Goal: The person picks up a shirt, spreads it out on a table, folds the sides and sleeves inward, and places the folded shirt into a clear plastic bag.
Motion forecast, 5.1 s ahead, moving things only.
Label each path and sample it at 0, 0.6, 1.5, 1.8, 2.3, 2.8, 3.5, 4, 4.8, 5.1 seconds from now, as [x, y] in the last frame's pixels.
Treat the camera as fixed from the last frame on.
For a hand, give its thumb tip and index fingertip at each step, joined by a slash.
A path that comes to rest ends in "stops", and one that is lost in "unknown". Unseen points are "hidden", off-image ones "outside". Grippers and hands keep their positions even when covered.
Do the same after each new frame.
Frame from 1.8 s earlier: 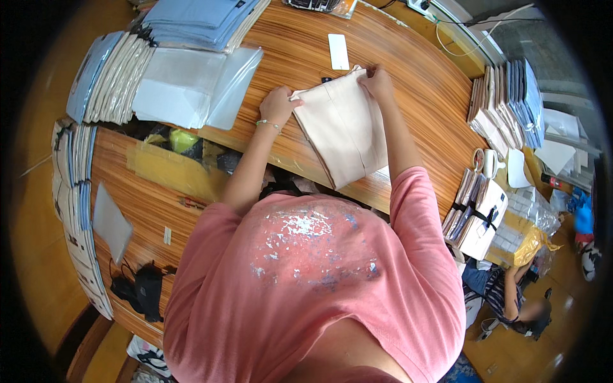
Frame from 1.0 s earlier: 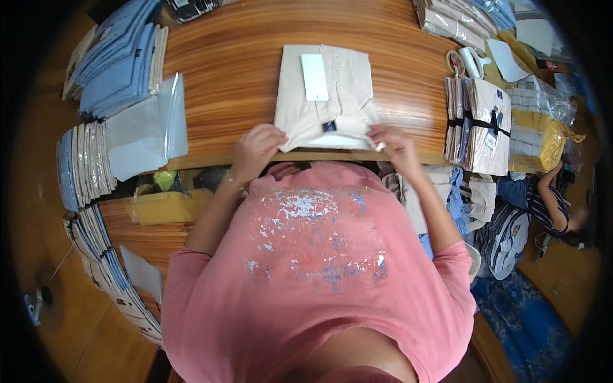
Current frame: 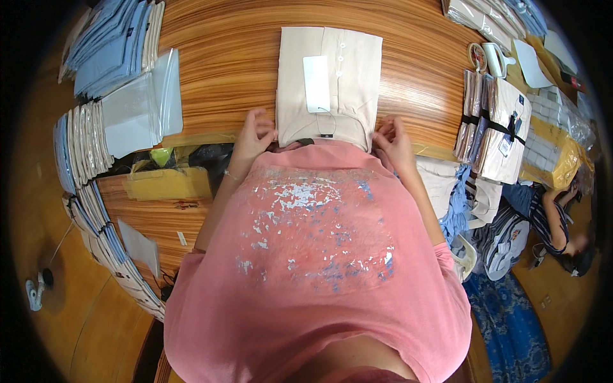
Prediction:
clear plastic bag: hidden hidden hidden hidden [142, 115] [146, 110] [138, 96] [182, 6] outside outside
left hand: [279, 131]/[271, 113] [331, 122]/[345, 115] [332, 97]/[339, 90] [303, 96]/[307, 80] [144, 118]/[134, 124] [150, 118]/[144, 120] [136, 103]/[123, 104] [120, 88]/[117, 81] [393, 9]/outside outside
right hand: [374, 134]/[378, 128] [368, 110]/[367, 91] [345, 93]/[338, 93] [357, 90]/[366, 74] [224, 97]/[218, 88] [145, 90]/[148, 86] [140, 77]/[142, 73] outside outside outside

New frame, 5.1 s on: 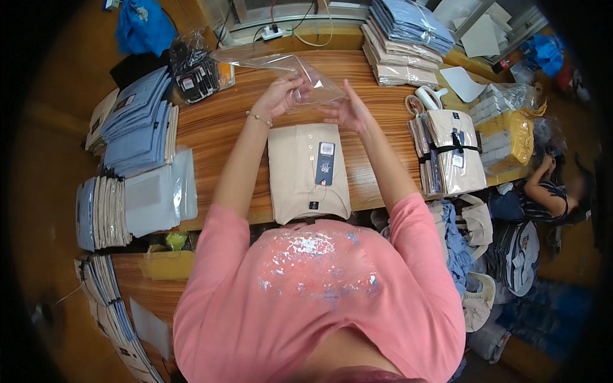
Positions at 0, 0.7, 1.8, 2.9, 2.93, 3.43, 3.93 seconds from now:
clear plastic bag: [287, 77] [287, 91] [294, 100] [300, 148] stops
left hand: [300, 79]/[309, 73] [267, 99]/[270, 100] [274, 138]/[274, 132] [278, 196]/[277, 183] [277, 197]/[276, 184] [296, 199]/[295, 179] [275, 200]/[273, 193]
right hand: [342, 84]/[329, 89] [324, 102]/[315, 106] [329, 126]/[328, 124] [338, 182]/[339, 182] [338, 183]/[339, 183] [329, 192]/[325, 163] [341, 184]/[338, 174]

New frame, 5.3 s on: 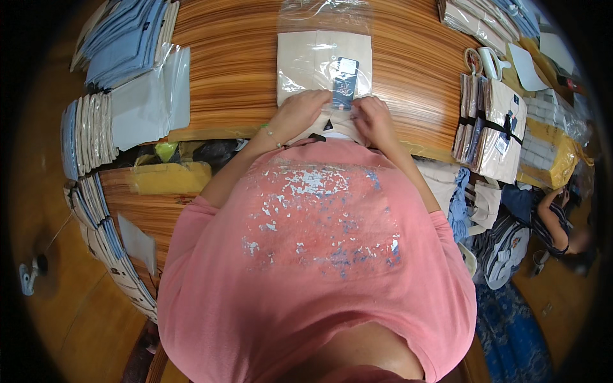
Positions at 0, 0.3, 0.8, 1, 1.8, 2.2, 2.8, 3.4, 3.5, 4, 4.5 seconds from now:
folded beige shirt with hang tag: [324, 82] [325, 85] [324, 88] [325, 88] [325, 87] [325, 85] [322, 84] [323, 47] [321, 43] [328, 10] [353, 32]
clear plastic bag: [325, 52] [326, 55] [325, 56] [326, 59] [326, 56] [324, 57] [321, 69] [323, 53] [321, 51] [328, 10] [350, 45]
left hand: [320, 111]/[326, 105] [334, 127]/[347, 125] [329, 121]/[336, 109] [331, 124]/[334, 109] [340, 105]/[338, 84] [281, 121]/[283, 112] [285, 104]/[286, 99] [284, 83]/[283, 79] [282, 86]/[270, 68] [309, 45]/[296, 28] [365, 124]/[362, 124]
right hand: [356, 115]/[355, 109] [361, 111]/[363, 109] [346, 104]/[347, 101] [344, 99]/[345, 96] [347, 109]/[347, 104] [370, 120]/[366, 113] [366, 110]/[369, 105] [365, 90]/[365, 87] [363, 86]/[361, 83] [368, 59]/[380, 34] [382, 76]/[383, 64]

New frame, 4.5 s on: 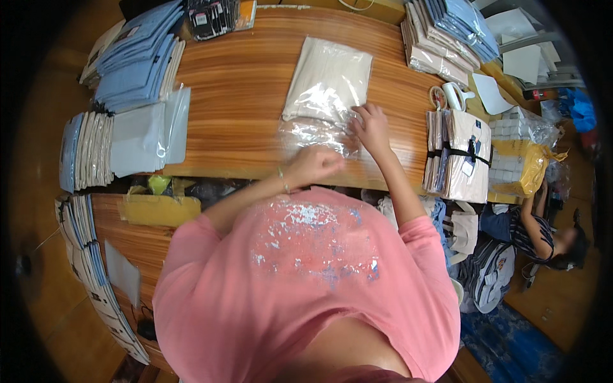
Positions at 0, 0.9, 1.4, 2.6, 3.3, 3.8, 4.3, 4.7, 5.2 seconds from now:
clear plastic bag: [326, 94] [326, 86] [322, 92] [323, 95] [324, 95] [325, 95] [323, 100] [317, 104] [319, 105]
left hand: [340, 164]/[337, 164] [322, 132]/[323, 116] [295, 153]/[295, 146] [327, 128]/[343, 120] [326, 128]/[344, 119] [324, 127]/[342, 118] [317, 136]/[335, 126] [263, 132]/[274, 126] [274, 137]/[278, 130]
right hand: [354, 120]/[354, 109] [328, 107]/[323, 92] [314, 131]/[313, 123] [315, 148]/[316, 138] [322, 181]/[317, 171] [344, 167]/[344, 161] [365, 167]/[364, 152] [349, 153]/[346, 145] [345, 159]/[343, 151]

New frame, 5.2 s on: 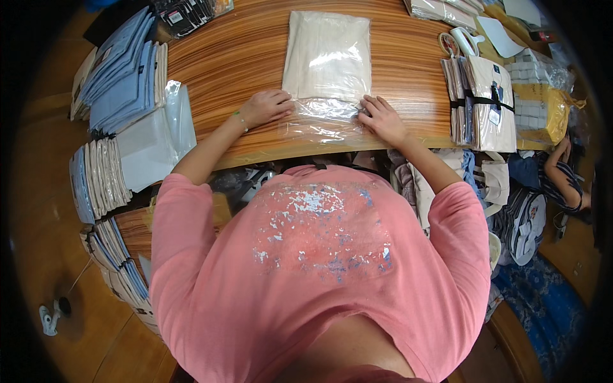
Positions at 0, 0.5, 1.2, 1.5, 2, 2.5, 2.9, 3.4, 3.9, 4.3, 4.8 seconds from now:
folded beige shirt with hang tag: [328, 56] [326, 57] [326, 55] [328, 53] [328, 48] [325, 47] [327, 48] [326, 23] [332, 62] [335, 74] [335, 74]
clear plastic bag: [327, 70] [325, 59] [325, 55] [327, 54] [327, 50] [325, 48] [327, 49] [325, 24] [332, 64] [335, 74] [335, 74]
left hand: [287, 112]/[290, 104] [284, 74]/[284, 80] [287, 66]/[282, 69] [290, 63]/[285, 67] [283, 56]/[283, 58] [290, 54]/[286, 49] [289, 62]/[286, 49] [290, 41]/[284, 22] [317, 9]/[305, 0] [322, 18]/[319, 11] [322, 16]/[318, 9]
right hand: [367, 121]/[363, 114] [369, 78]/[367, 79] [366, 68]/[365, 72] [368, 65]/[367, 72] [374, 59]/[371, 64] [365, 58]/[367, 58] [363, 72]/[372, 54] [370, 39]/[372, 28] [331, 4]/outside [327, 17]/[328, 11] [324, 17]/[326, 11]

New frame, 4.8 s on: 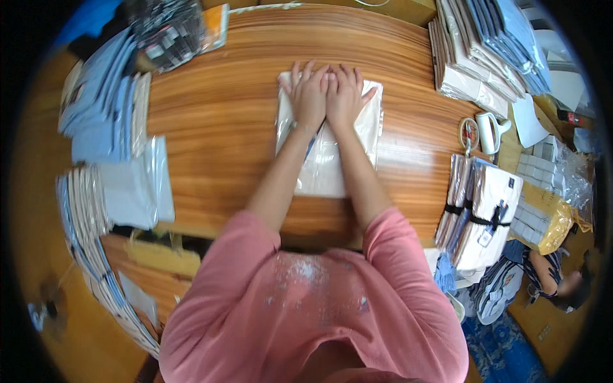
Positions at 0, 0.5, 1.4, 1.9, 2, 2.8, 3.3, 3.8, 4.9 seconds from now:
folded beige shirt with hang tag: [328, 134] [328, 134] [295, 167] [177, 143] [136, 109] [80, 85] [53, 119] hidden hidden
clear plastic bag: [328, 134] [328, 134] [295, 167] [177, 143] [136, 109] [80, 85] [53, 119] hidden hidden
beige shirt: [413, 278] [413, 278] [413, 278] [413, 278] [413, 278] [413, 278] [413, 278] [413, 278] [435, 287]
left hand: [329, 74]/[326, 62] [334, 126]/[318, 94] [212, 161]/[241, 149] [142, 242]/[133, 202] [133, 233]/[112, 198] [74, 96]/[76, 99] unknown
right hand: [331, 77]/[335, 66] [344, 116]/[352, 92] [357, 120]/[333, 115] [184, 178]/[189, 125] [135, 193]/[151, 105] [214, 165]/[217, 126] [307, 229]/[322, 201] [401, 274]/[400, 274] [431, 274]/[429, 275]

